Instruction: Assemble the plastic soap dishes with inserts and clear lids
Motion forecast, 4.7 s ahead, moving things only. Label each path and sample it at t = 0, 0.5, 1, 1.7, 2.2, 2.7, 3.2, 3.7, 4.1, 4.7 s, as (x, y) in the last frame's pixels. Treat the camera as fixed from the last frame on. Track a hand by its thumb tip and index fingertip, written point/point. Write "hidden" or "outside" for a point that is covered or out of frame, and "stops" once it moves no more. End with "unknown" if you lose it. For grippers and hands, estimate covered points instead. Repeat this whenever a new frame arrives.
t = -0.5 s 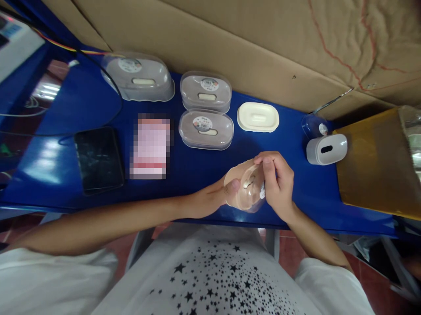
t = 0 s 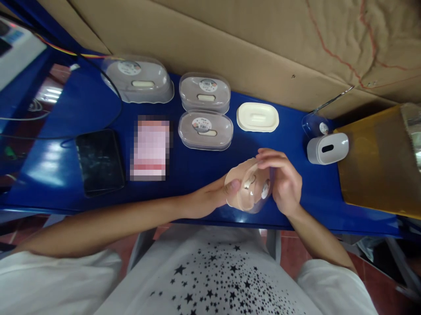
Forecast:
peach soap dish: (242, 185) (239, 183) (237, 184) (257, 142) (257, 142) (253, 112) stops
clear lid with sticker: (255, 185) (244, 183) (241, 183) (258, 141) (259, 140) (254, 108) stops
cream soap dish base: (258, 117) (258, 117) (258, 117) (258, 117) (258, 117) (259, 111) (297, 158) (245, 177) (238, 165) (238, 166)
light grey slotted insert: (328, 149) (328, 149) (328, 149) (328, 149) (328, 149) (328, 149) (328, 149) (329, 150) (288, 147) (236, 164)
left hand: (241, 178)/(263, 160) (233, 165)/(255, 167) (232, 164)/(251, 165) (234, 169)/(238, 157) (236, 173)/(241, 172) (239, 188)/(248, 184) (260, 155)/(261, 144) (232, 146)/(248, 153) (227, 150)/(241, 151) (234, 158)/(242, 157)
right hand: (279, 182)/(258, 169) (233, 214)/(231, 182) (233, 211)/(229, 178) (250, 158)/(252, 118) (251, 161)/(256, 125) (275, 124)/(263, 110) (295, 178)/(293, 173) (316, 157)/(328, 133) (289, 164)/(284, 152) (254, 176)/(243, 163)

